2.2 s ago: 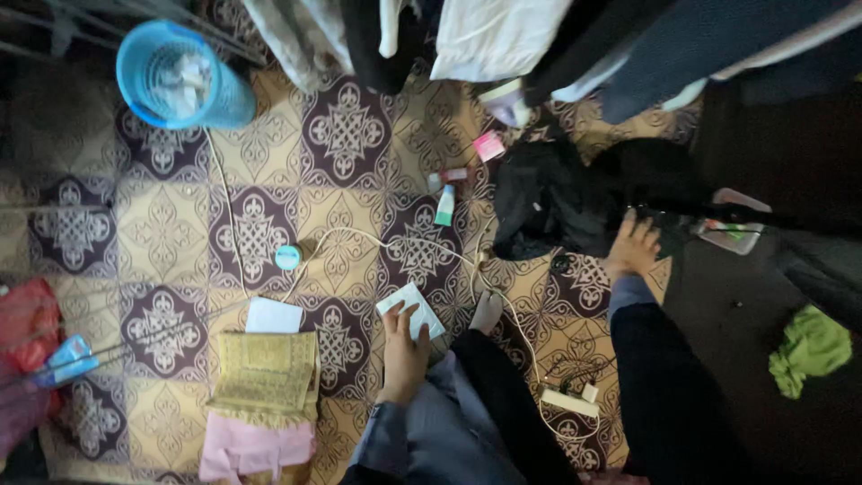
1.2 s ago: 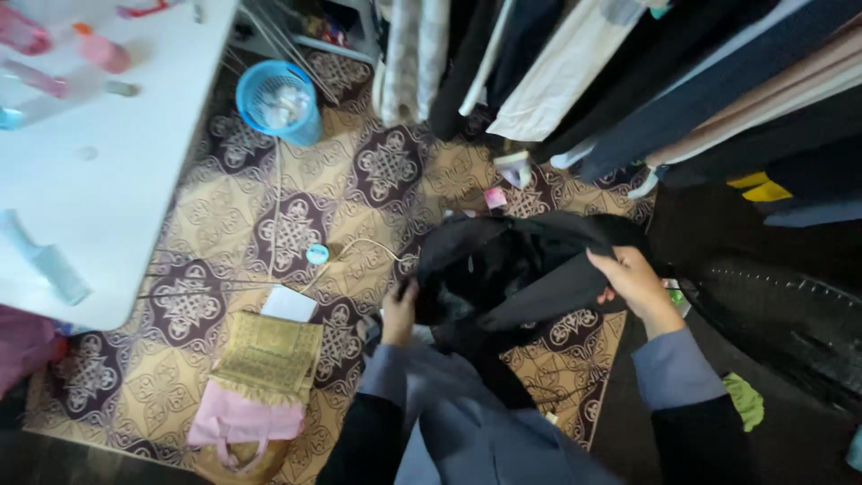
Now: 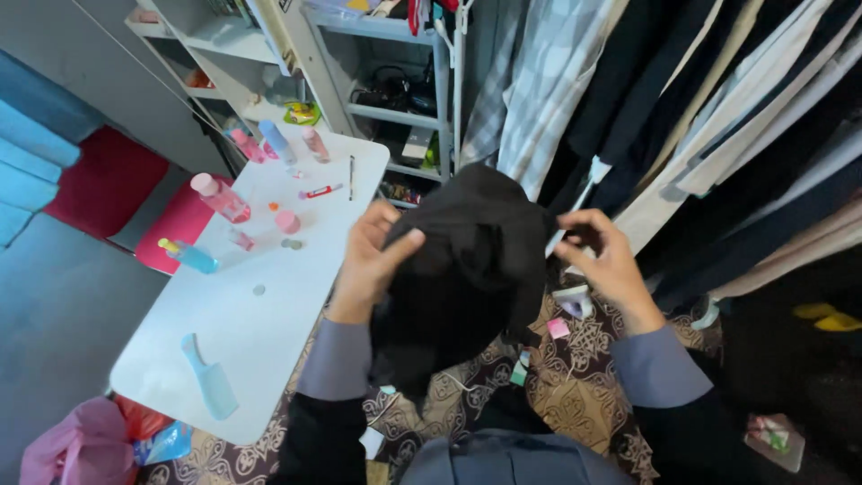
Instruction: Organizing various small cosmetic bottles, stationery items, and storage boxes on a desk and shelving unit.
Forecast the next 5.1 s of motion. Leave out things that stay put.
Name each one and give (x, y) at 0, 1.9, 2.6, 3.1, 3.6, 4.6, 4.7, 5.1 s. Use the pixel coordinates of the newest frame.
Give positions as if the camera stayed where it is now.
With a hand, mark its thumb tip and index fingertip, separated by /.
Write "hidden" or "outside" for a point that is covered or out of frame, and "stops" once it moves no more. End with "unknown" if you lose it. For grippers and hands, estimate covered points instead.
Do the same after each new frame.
black backpack: (465, 269) outside (421, 18) (421, 35) (408, 30) (419, 100) (418, 103) (381, 128)
left hand: (422, 238)/(400, 231) outside outside outside outside (359, 92)/(364, 89) (358, 93)/(363, 90) (313, 132)/(289, 118)

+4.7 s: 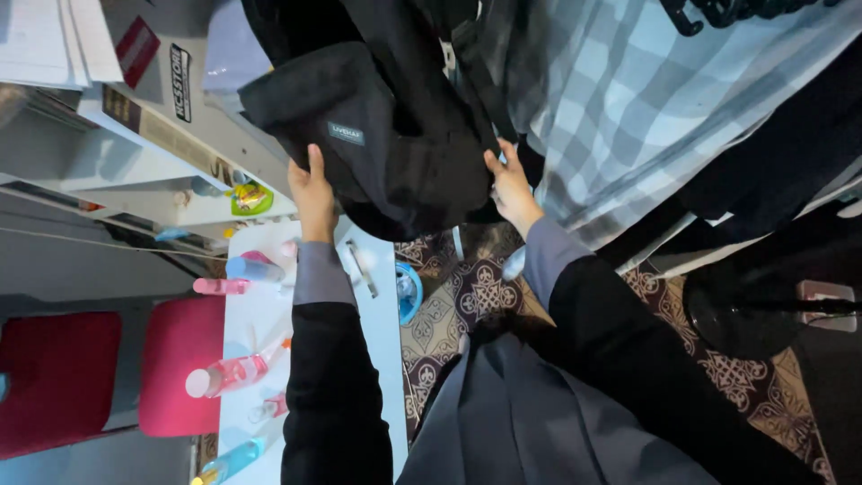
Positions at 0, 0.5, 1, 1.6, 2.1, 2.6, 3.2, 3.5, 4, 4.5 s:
black backpack: (391, 121) (406, 198) stops
round jar with teal lid: hidden hidden hidden (462, 395) (462, 395) (462, 395) (462, 395) (462, 395) (462, 371) (527, 353)
small pale scrap of trash: hidden hidden hidden (556, 314) (556, 314) (526, 301) hidden hidden hidden hidden
left hand: (313, 148)/(313, 135) (302, 239)/(263, 236) (461, 349)/(421, 347) (539, 389)/(525, 380) (522, 366)/(519, 365) (518, 362)/(516, 360) (496, 380)/(493, 380) (470, 403)/(461, 404) (459, 398)/(454, 400) (528, 364)/(510, 357)
right hand: (487, 155)/(489, 143) (503, 225)/(506, 203) (585, 321)/(577, 311) (623, 352)/(620, 345) (568, 352)/(570, 346) (541, 331)/(535, 312) (419, 284)/(405, 273) (437, 333)/(422, 320) (475, 389)/(456, 389) (535, 376)/(518, 345)

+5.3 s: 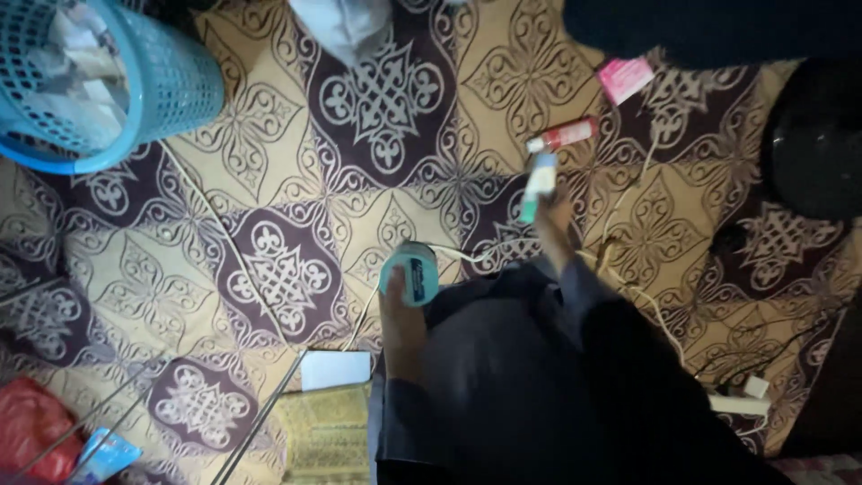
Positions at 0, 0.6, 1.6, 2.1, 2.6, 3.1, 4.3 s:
round jar with teal lid: (409, 276) (424, 282) (390, 298) outside outside outside outside
white and green tube with blue cap: (539, 187) (420, 256) (334, 287) outside outside outside hidden
slim red bottle with white cap: (564, 135) (573, 134) (532, 143) (469, 407) hidden hidden outside
small pink box: (625, 78) (625, 78) (537, 126) (427, 413) hidden hidden outside
left hand: (418, 278)/(411, 258) (406, 279)/(422, 267) (377, 299)/(377, 274) outside/(368, 456) outside outside outside
right hand: (536, 195)/(545, 189) (543, 183)/(551, 153) (533, 159)/(554, 129) (495, 314)/(506, 279) outside outside outside

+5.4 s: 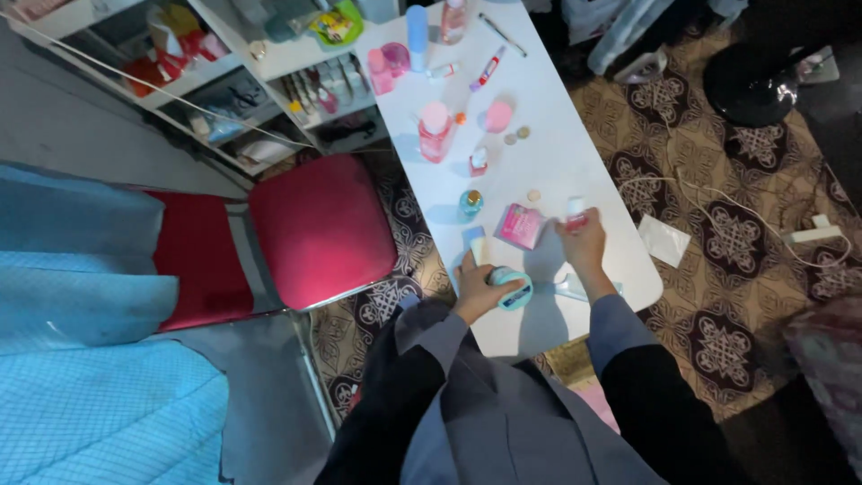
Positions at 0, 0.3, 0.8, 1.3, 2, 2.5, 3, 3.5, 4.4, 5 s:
round jar with teal lid: (510, 288) (520, 278) (546, 276) (539, 286) (567, 330) stops
white and green tube with blue cap: (478, 251) (533, 252) stops
slim red bottle with white cap: (575, 216) (614, 220) (636, 235) stops
small coin: (510, 139) (510, 139) (510, 139) (510, 139) (510, 139) (577, 147) (578, 178) hidden hidden hidden
small stack of coins: (523, 132) (523, 132) (523, 132) (523, 132) (523, 132) (523, 132) (523, 132) (523, 132) (565, 166) (473, 154)
silver nail clipper: hidden hidden hidden hidden (458, 134) (458, 134) (458, 134) (459, 157) (457, 151) (380, 135)
left hand: (520, 284)/(500, 276) (524, 276)/(503, 267) (539, 274)/(523, 269) (517, 287)/(510, 273) (401, 251)/(402, 246) (386, 229)/(389, 223) (420, 186)/(422, 180) (448, 193)/(456, 173) (458, 172)/(467, 165) (409, 155)/(409, 146)
right hand: (554, 224)/(576, 213) (567, 225)/(582, 215) (594, 198)/(597, 193) (539, 223)/(533, 207) (598, 199)/(600, 194) (561, 199)/(561, 189) (547, 213)/(555, 209) (562, 225)/(579, 224) (562, 216)/(576, 204) (579, 205)/(590, 202)

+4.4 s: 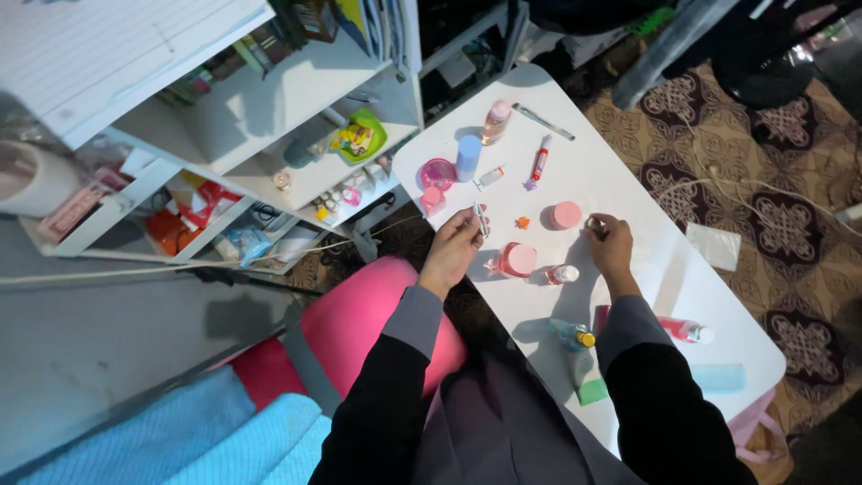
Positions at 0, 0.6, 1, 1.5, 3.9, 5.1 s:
small stack of coins: (593, 224) (507, 266) (406, 316) (137, 449) hidden hidden
silver nail clipper: (481, 220) (414, 238) (313, 260) (264, 282) hidden hidden
small pink bottle: (432, 201) (432, 201) (432, 201) (432, 201) (432, 201) (251, 114)
left hand: (476, 220)/(483, 211) (431, 224)/(428, 215) (367, 230)/(365, 226) (341, 241)/(337, 234) outside/(42, 3) (269, 267)/(264, 260)
right hand: (583, 230)/(594, 216) (598, 217)/(608, 212) (504, 220)/(496, 209) (404, 270)/(377, 248) (481, 173)/(478, 169) (280, 140)/(273, 102)

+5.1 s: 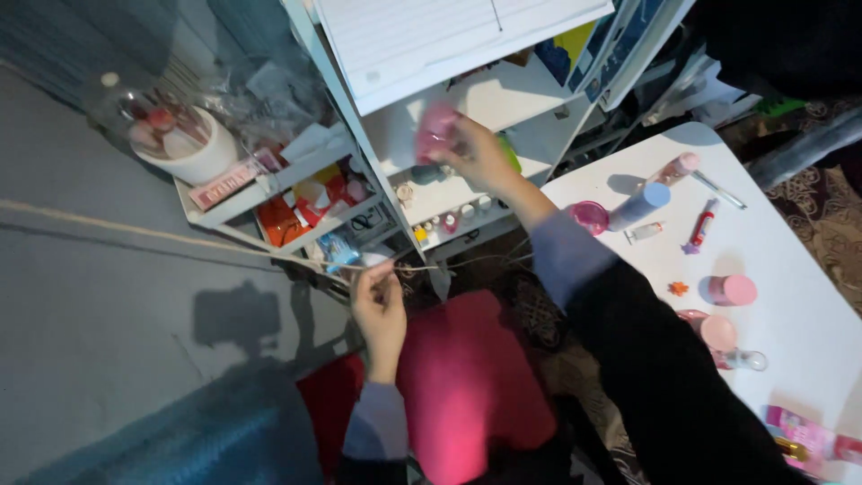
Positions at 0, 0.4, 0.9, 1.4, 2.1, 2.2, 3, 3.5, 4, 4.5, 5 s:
small pink bottle: (435, 133) (379, 114) (356, 140) (356, 140) (356, 140) (356, 140) (356, 140) (356, 140) (356, 140) (356, 140) hidden
tall light blue bottle: (638, 206) (638, 206) (638, 206) (616, 221) (501, 149) (445, 137) (400, 130) (373, 125) (373, 125) (373, 125) hidden
large clear pink bottle with pink cap: (708, 331) (708, 331) (708, 331) (708, 331) (708, 331) (708, 331) (708, 331) (708, 331) (655, 330) (503, 187) (419, 120)
left hand: (392, 278)/(389, 270) (377, 288)/(374, 281) (417, 274)/(416, 267) (465, 281)/(465, 274) (399, 300)/(396, 293) (392, 301)/(390, 295) (393, 300)/(392, 294) (501, 300)/(495, 287) (628, 351)/(630, 309) (515, 223)/(495, 189) (415, 159)/(406, 162)
right hand: (432, 159)/(434, 123) (396, 127)/(393, 110) (480, 207)/(511, 183) (591, 233)/(618, 226) (482, 175)/(495, 153) (438, 154)/(450, 135) (402, 142)/(412, 118) (652, 286)/(676, 258) (631, 354)/(649, 307) (495, 242)/(513, 187) (416, 125)/(422, 105)

